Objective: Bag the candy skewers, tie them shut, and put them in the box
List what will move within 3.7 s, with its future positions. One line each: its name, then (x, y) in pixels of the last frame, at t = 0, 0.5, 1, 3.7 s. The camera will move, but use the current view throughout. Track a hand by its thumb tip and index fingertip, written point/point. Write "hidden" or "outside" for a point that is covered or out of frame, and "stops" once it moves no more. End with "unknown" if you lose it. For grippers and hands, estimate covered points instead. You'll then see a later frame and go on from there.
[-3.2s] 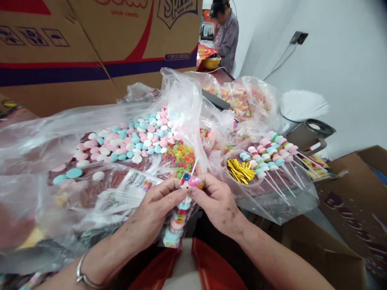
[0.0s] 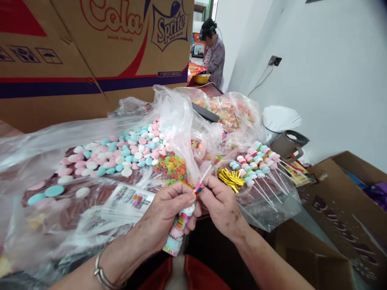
candy skewer in printed bag: (181, 223) (174, 221) (159, 233) hidden
left hand: (198, 195)/(194, 203) (192, 188)/(185, 195) (186, 224)/(191, 219) (61, 261)/(67, 233)
right hand: (198, 189)/(197, 197) (195, 192)/(191, 201) (188, 218)/(189, 217) (159, 198)/(157, 202)

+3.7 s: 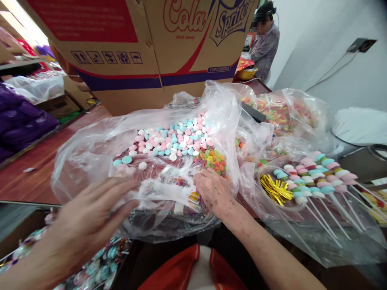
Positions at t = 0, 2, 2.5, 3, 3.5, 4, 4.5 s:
pastel candy skewer with pink tip: (302, 181) (313, 172) (259, 185) (248, 191) (243, 201) (232, 207) (210, 217)
clear printed candy bag: (180, 194) hidden (197, 186) (195, 188) (199, 197) (189, 217) (193, 224)
right hand: (198, 184)/(195, 186) (340, 200)/(328, 197) (304, 207)/(294, 199) (296, 208)/(282, 200) (290, 211)/(278, 204) (271, 208)/(261, 208) (241, 215)/(240, 222)

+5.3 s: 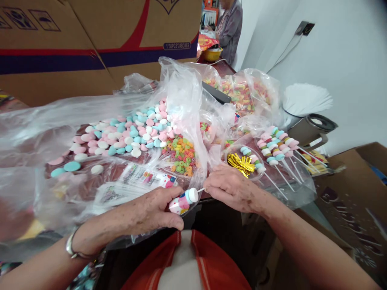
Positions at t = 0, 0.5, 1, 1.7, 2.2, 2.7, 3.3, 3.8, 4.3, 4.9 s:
pastel candy skewer with pink tip: (177, 205) (174, 207) (172, 208) (162, 218) (167, 219) (171, 208) (157, 223) (154, 216) (164, 208) (176, 199)
clear printed candy bag: (164, 213) (162, 215) (158, 216) (162, 218) (167, 219) (171, 208) (157, 223) (154, 216) (164, 208) (176, 199)
left hand: (185, 225)/(177, 214) (186, 227)/(181, 211) (178, 233)/(178, 217) (191, 190)/(184, 216) (190, 180)/(188, 210) (183, 171)/(183, 188) (184, 190)/(189, 207) (185, 189)/(177, 208) (190, 203)/(193, 200) (193, 179)/(183, 193)
right hand: (208, 186)/(216, 198) (203, 192)/(210, 200) (206, 194)/(205, 196) (201, 181)/(193, 171) (191, 181)/(190, 188) (183, 179)/(186, 182) (186, 188)/(183, 195) (196, 184)/(188, 181) (195, 197)/(200, 201) (243, 164)/(240, 164)

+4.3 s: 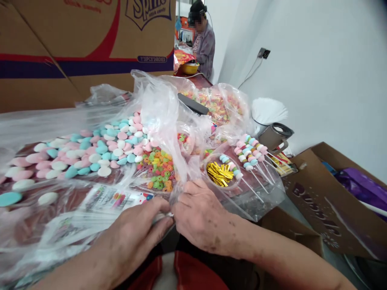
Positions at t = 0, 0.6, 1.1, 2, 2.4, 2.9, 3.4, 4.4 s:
pastel candy skewer with pink tip: (134, 241) (149, 227) (141, 231) (144, 233) (145, 232) (147, 232) (147, 231) (154, 222)
clear printed candy bag: (134, 241) (149, 227) (141, 231) (144, 233) (145, 232) (147, 232) (147, 231) (154, 222)
gold twist tie: hidden hidden hidden hidden hidden hidden (221, 157) (171, 189)
left hand: (168, 226)/(172, 222) (168, 200)/(158, 217) (165, 196)/(159, 214) (165, 201)/(159, 214) (168, 201)/(161, 214) (170, 201)/(162, 215) (169, 200)/(164, 212) (172, 187)/(165, 194)
right hand: (172, 218)/(179, 222) (223, 174)/(221, 174) (222, 168)/(222, 174) (227, 169)/(221, 172) (224, 168)/(221, 171) (218, 172)/(219, 177) (224, 162)/(222, 168) (178, 194)/(177, 204)

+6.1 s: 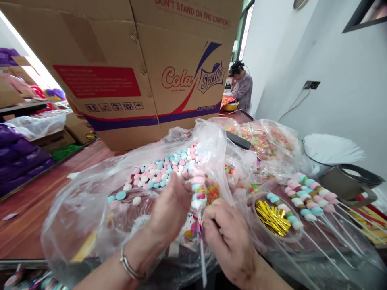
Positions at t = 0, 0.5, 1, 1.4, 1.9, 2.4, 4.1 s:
pastel candy skewer with pink tip: (198, 190) (181, 191) hidden hidden hidden hidden hidden
clear printed candy bag: (198, 193) (181, 194) hidden hidden hidden hidden hidden
clear printed candy bag: hidden hidden (179, 223) (179, 223) (179, 223) (189, 210) (203, 217)
left hand: (177, 170)/(203, 184) (193, 196)/(188, 196) unknown
right hand: (214, 212)/(208, 225) (195, 221)/(185, 227) (201, 221)/(202, 218) (195, 226)/(197, 229) (193, 218)/(194, 224) (196, 213)/(197, 199) (313, 229)/(312, 235)

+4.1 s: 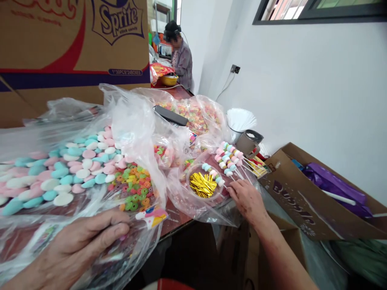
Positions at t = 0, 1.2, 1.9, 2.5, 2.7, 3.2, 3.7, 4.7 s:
pastel candy skewer with blue tip: (213, 174) (181, 205) (171, 219) (173, 218) (171, 219) (167, 221) (162, 222) (163, 225)
clear printed candy bag: (130, 222) (123, 229) (125, 238) (124, 240) (124, 236) (123, 236) (118, 239) (117, 241)
left hand: (130, 223)/(132, 232) (121, 226)/(116, 249) (127, 230)/(119, 251) (125, 233)/(116, 249) (121, 229)/(110, 245) (120, 230)/(112, 245) (119, 230)/(111, 245) (115, 232)/(111, 243)
right hand: (230, 186)/(230, 191) (219, 206)/(208, 204) (209, 209)/(200, 212) (208, 210)/(202, 214) (207, 213)/(202, 218) (203, 214)/(198, 221) (199, 215)/(194, 220) (199, 216)/(196, 225)

